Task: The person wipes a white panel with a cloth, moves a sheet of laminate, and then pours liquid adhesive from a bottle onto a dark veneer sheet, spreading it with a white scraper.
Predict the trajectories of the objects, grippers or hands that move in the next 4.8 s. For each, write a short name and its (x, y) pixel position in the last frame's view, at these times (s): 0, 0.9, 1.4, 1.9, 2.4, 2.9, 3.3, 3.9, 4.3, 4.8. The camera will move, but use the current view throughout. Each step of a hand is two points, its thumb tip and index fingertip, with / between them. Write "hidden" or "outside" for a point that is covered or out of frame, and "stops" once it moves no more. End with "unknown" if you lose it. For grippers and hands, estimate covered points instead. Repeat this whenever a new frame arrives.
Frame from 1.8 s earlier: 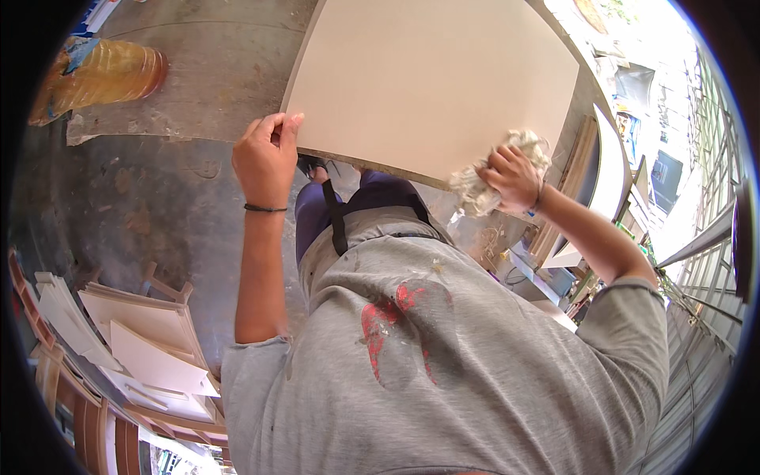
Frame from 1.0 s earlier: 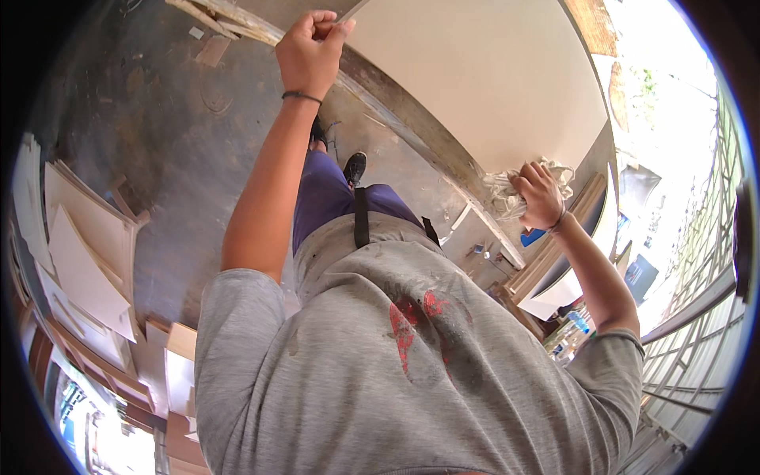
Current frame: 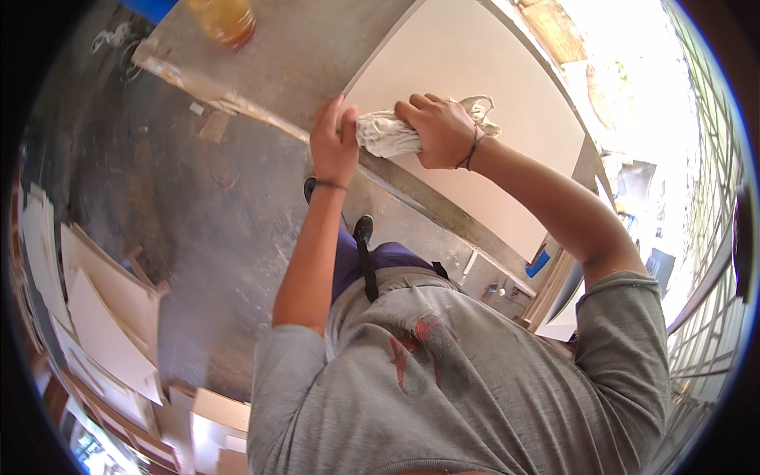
crumpled white cloth: (418, 128) outside (478, 168) (479, 119) (529, 42) (512, 165) (547, 73) (524, 192) (561, 104) (580, 187)
left hand: (351, 109)/(343, 99) (348, 125)/(338, 117) (398, 86)/(364, 61) (395, 93)/(363, 67) (396, 86)/(363, 61) (388, 91)/(353, 66) (390, 81)/(360, 60) (378, 85)/(350, 63) (372, 80)/(345, 59) (362, 69)/(340, 62)
right hand: (420, 143)/(401, 117) (438, 4)/outside (472, 187)/(461, 159) (473, 131)/(465, 104) (519, 49)/(522, 26) (508, 182)/(508, 155) (541, 78)/(547, 61) (518, 204)/(520, 184) (553, 107)/(556, 90) (571, 189)/(583, 191)

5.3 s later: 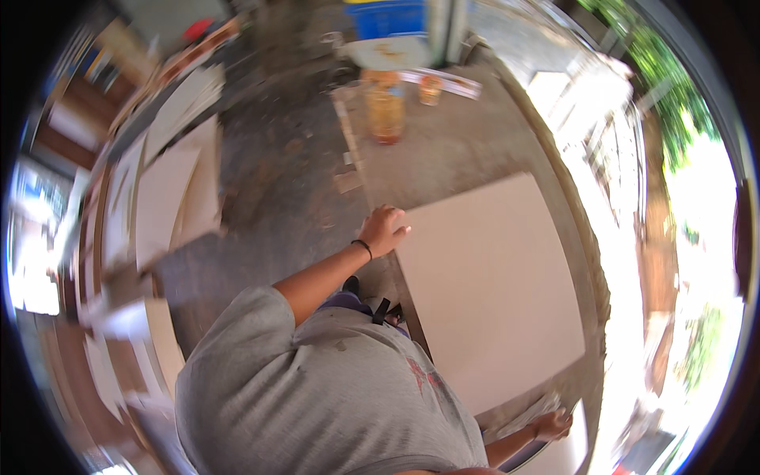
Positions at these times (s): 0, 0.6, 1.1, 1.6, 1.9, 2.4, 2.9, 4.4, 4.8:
yellowish plywood panel: hidden (100, 380) (100, 380) (100, 380) (100, 380) (100, 380) (101, 377) (256, 446) (319, 402)
left hand: (406, 229)/(401, 213) (284, 371)/(283, 374) (274, 383)/(285, 385) (204, 392)/(213, 394) (197, 402)/(203, 399) (134, 405)/(141, 401) (128, 410)/(129, 404) (210, 364)/(228, 377) (234, 332)/(257, 347)
right hand: (563, 411)/(571, 416) (409, 229)/(417, 216) (269, 264)/(268, 259) (156, 277)/(157, 275) (129, 312)/(132, 312) (107, 324)/(112, 325) (102, 331)/(110, 337) outside/(227, 470) outside/(306, 474)

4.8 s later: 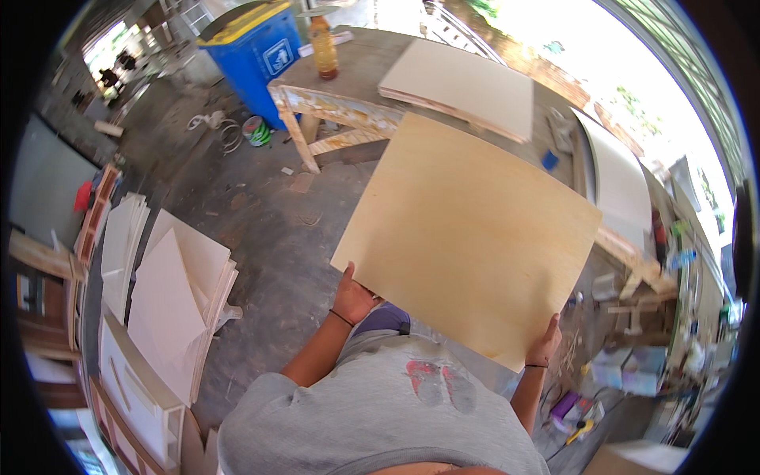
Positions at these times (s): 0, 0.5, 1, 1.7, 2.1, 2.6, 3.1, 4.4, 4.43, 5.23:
yellowish plywood panel: (465, 235) (456, 114) (455, 87) (449, 74) stops
dark brown laminate sheet with a white side: (237, 15) (237, 15) (237, 15) (237, 15) (237, 15) (237, 15) (223, 20) (237, 78) (251, 75) (565, 120)
left hand: (349, 263)/(378, 261) (371, 132)/(388, 143) (396, 97)/(398, 116) (356, 134)/(355, 152) (297, 215)/(298, 230) (258, 193)/(264, 210) (247, 189)/(252, 204) (184, 173)/(195, 169) (190, 166)/(201, 162) (466, 121)/(473, 131)
right hand: (559, 313)/(539, 311) (545, 156)/(529, 164) (526, 121)/(520, 136) (373, 58)/(378, 64) (251, 43)/(251, 47) (236, 23)/(239, 29) (234, 15)/(235, 15) (250, 133)/(246, 131) (264, 126)/(259, 127) (601, 168)/(600, 160)

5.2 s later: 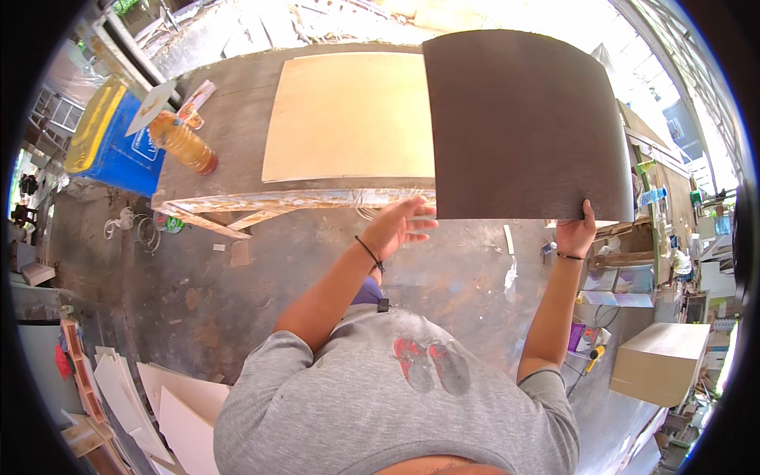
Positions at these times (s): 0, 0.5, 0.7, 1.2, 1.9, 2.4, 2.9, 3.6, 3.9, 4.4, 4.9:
dark brown laminate sheet with a white side: (528, 131) (513, 121) (514, 123) (503, 123) (564, 47) outside (479, 55) (448, 91) (415, 93) (391, 98) (389, 104)
left hand: (412, 197)/(424, 201) (440, 182)/(447, 189) (441, 191)/(447, 196) (434, 190)/(439, 194) (646, 125)/(657, 106) (621, 33)/(617, 18) unknown
right hand: (586, 203)/(582, 187) (569, 175)/(561, 163) (569, 181)/(560, 170) (556, 178)/(547, 167) (581, 91)/(561, 73) (547, 62)/(536, 38) (551, 109)/(552, 107) (550, 71)/(533, 66) (516, 51)/(503, 49) (484, 43)/(473, 45) (483, 49)/(471, 52)

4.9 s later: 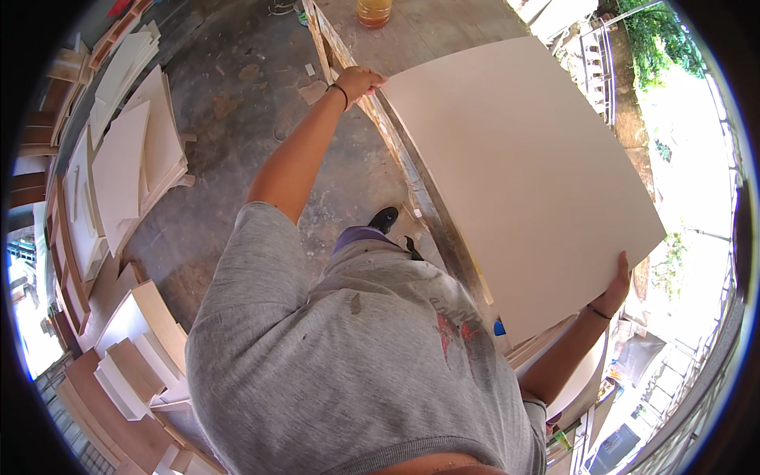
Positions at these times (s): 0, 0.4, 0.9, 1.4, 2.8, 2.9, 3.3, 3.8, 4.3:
dark brown laminate sheet with a white side: (528, 178) (528, 178) (526, 178) (524, 183) (513, 183) (510, 193) (517, 190) (508, 182) (506, 180)
left hand: (383, 80)/(384, 83) (383, 81)/(383, 85) (384, 81)/(382, 86) (380, 82)/(377, 82) (402, 105)/(391, 105) (423, 142)/(411, 141) (474, 251)/(467, 250) stops
right hand: (622, 254)/(614, 241) (622, 252)/(615, 237) (620, 246)/(614, 233) (609, 241)/(605, 232) (589, 241)/(583, 233) (588, 238)/(582, 231) (583, 226)/(579, 216) (581, 221)/(579, 215) (578, 219)/(573, 215)

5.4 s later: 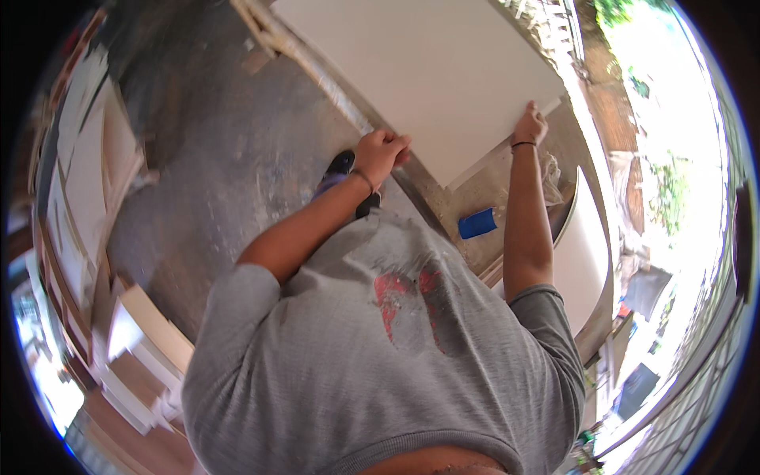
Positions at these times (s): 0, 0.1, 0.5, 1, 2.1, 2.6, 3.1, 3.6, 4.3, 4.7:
dark brown laminate sheet with a white side: (425, 69) (420, 64) (413, 52) (419, 54) (412, 60) (415, 60) (416, 57) (411, 63) (412, 64) (401, 63)
left hand: (403, 138)/(398, 146) (400, 144)/(395, 155) (506, 68)/(492, 69) (524, 76)/(519, 72) (510, 54)/(504, 47) outside outside outside outside (309, 1)/(297, 10)
right hand: (526, 98)/(517, 105) (519, 94)/(511, 107) (511, 100)/(503, 112) (509, 111)/(504, 123) (507, 115)/(513, 136) (508, 119)/(515, 137) (509, 121)/(515, 140) (513, 124)/(526, 131) stops

